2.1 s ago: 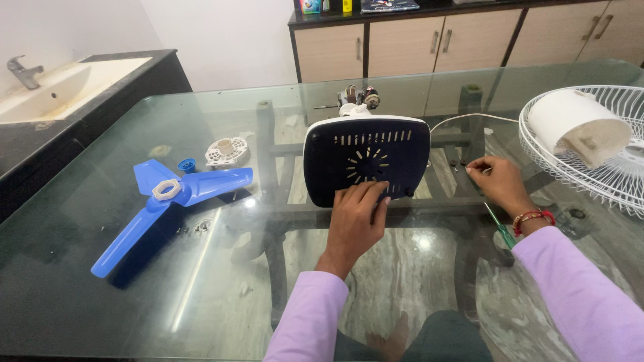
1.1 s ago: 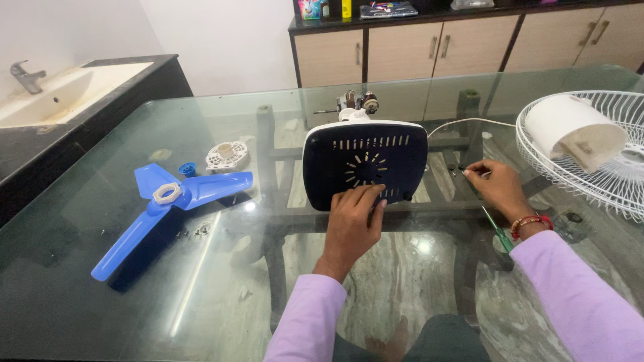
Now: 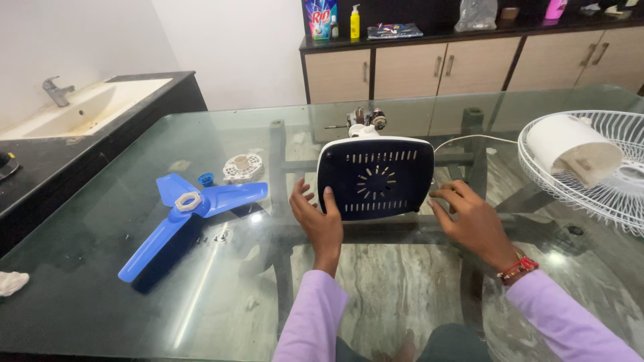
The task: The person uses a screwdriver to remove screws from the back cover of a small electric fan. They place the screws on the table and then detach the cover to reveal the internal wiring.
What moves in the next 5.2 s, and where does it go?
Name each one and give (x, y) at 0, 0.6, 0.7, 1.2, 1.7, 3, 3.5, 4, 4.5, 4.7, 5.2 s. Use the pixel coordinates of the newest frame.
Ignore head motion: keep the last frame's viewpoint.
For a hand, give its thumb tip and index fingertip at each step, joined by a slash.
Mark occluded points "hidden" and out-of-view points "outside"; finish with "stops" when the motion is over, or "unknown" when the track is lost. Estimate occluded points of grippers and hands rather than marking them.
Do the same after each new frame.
table fan body with black base cover: (375, 177) (367, 177) (366, 177) (370, 176) (367, 178) (369, 160) (365, 146) (340, 138) (347, 142) (349, 140) (354, 137)
green screwdriver: (497, 241) (497, 241) (492, 237) (456, 178) (460, 201) (437, 182) (433, 185) (427, 203) (416, 204) (417, 198) (401, 201)
left hand: (328, 190)/(303, 179) (327, 190)/(309, 180) (327, 190)/(310, 181) (334, 190)/(305, 179) (332, 192)/(306, 184) (346, 183)/(343, 178) (364, 193)/(344, 177) (343, 184)/(323, 174) (363, 195)/(315, 181) (362, 195)/(317, 179) (363, 194)/(318, 176)
right hand: (434, 206)/(435, 198) (493, 248)/(511, 234) (484, 249)/(496, 234) (466, 189)/(464, 185) (459, 196)/(449, 198) (415, 177)/(414, 190) (415, 179)/(416, 177) (421, 201)/(426, 192) (408, 211)/(400, 188) (413, 204)/(422, 185) (420, 214)/(396, 192)

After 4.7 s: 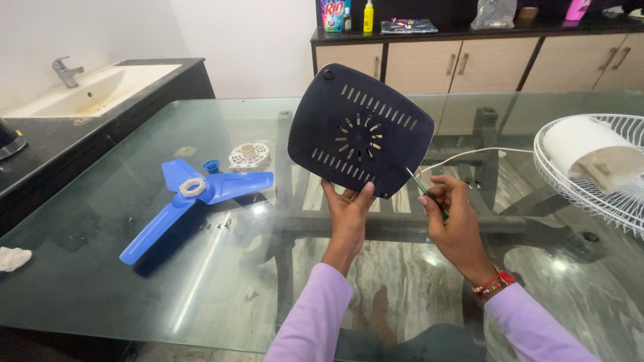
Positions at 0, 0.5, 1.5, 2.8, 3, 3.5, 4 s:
green screwdriver: (428, 194) (411, 196) (419, 206) (416, 208) (422, 202) (439, 187) (425, 198)
left hand: (371, 188)/(326, 169) (372, 187)/(327, 166) (368, 184)/(347, 166) (367, 183)/(345, 167) (369, 183)/(349, 167) (377, 188)/(356, 170) (373, 185)/(354, 167)
right hand: (423, 200)/(433, 181) (429, 210)/(406, 186) (412, 209)/(422, 197) (409, 211)/(412, 200) (415, 206)/(420, 194) (433, 188)/(431, 173) (419, 201)/(418, 191)

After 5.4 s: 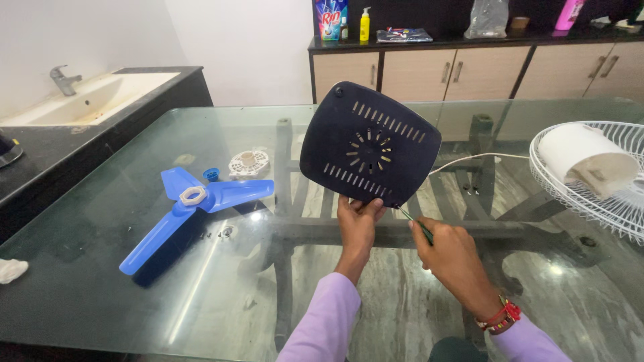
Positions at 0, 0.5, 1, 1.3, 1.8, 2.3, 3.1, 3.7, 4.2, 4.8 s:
table fan body with black base cover: (370, 146) (375, 152) (371, 149) (360, 148) (364, 148) (366, 149) (379, 154) (386, 154) (380, 151) (380, 148)
green screwdriver: (418, 225) (410, 222) (416, 212) (431, 214) (422, 226) (422, 229) (410, 226) (413, 221) (418, 232) (419, 231)
right hand: (413, 227)/(415, 227) (406, 226)/(417, 233) (429, 224)/(412, 208) (427, 224)/(423, 203) (415, 233)/(418, 217) (415, 232)/(419, 218) (408, 236)/(412, 224) (436, 237)/(408, 217) (412, 236)/(416, 219) (414, 236)/(414, 223)

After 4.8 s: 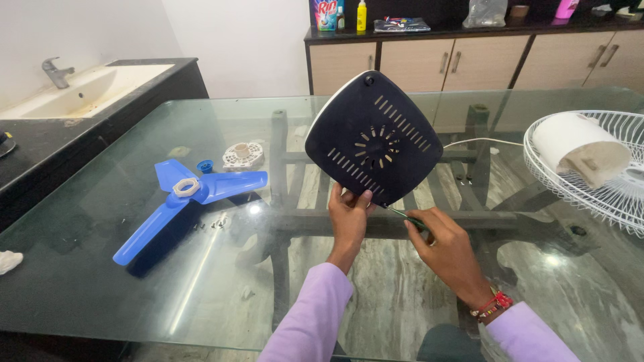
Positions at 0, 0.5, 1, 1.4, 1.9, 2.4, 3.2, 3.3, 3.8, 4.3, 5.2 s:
green screwdriver: (412, 220) (412, 220) (409, 222) (401, 218) (413, 219) (407, 224) (406, 223) (406, 223) (398, 215) (415, 220) (405, 219)
right hand: (406, 226)/(407, 213) (405, 225)/(410, 213) (403, 227)/(406, 215) (414, 235)/(398, 219) (411, 226)/(407, 211) (401, 228)/(400, 214) (399, 228)/(399, 213) (399, 227)/(400, 213) (415, 228)/(391, 217) (407, 223)/(406, 213) (400, 227)/(402, 216)

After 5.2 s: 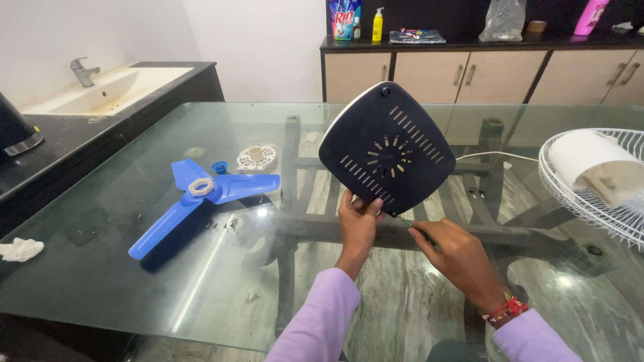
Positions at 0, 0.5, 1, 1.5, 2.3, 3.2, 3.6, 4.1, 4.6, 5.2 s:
right hand: (412, 237)/(415, 226) (407, 241)/(412, 231) (419, 240)/(414, 237) (414, 230)/(420, 223) (411, 235)/(418, 224) (421, 230)/(423, 218) (418, 231)/(421, 219) (413, 238)/(415, 227) (416, 250)/(408, 239) (411, 237)/(421, 230)

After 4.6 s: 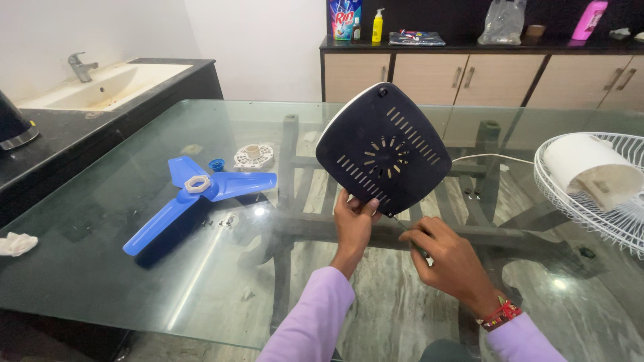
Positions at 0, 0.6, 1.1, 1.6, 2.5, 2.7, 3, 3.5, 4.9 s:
green screwdriver: (413, 237) (417, 231) (415, 235) (413, 227) (417, 228) (416, 228) (418, 228) (410, 224) (418, 230)
right hand: (414, 250)/(406, 239) (410, 237)/(419, 230) (409, 239)/(411, 228) (433, 248)/(408, 232) (411, 232)/(418, 225) (408, 234)/(416, 224) (411, 233)/(417, 223) (424, 239)/(411, 227) (408, 237)/(415, 223)

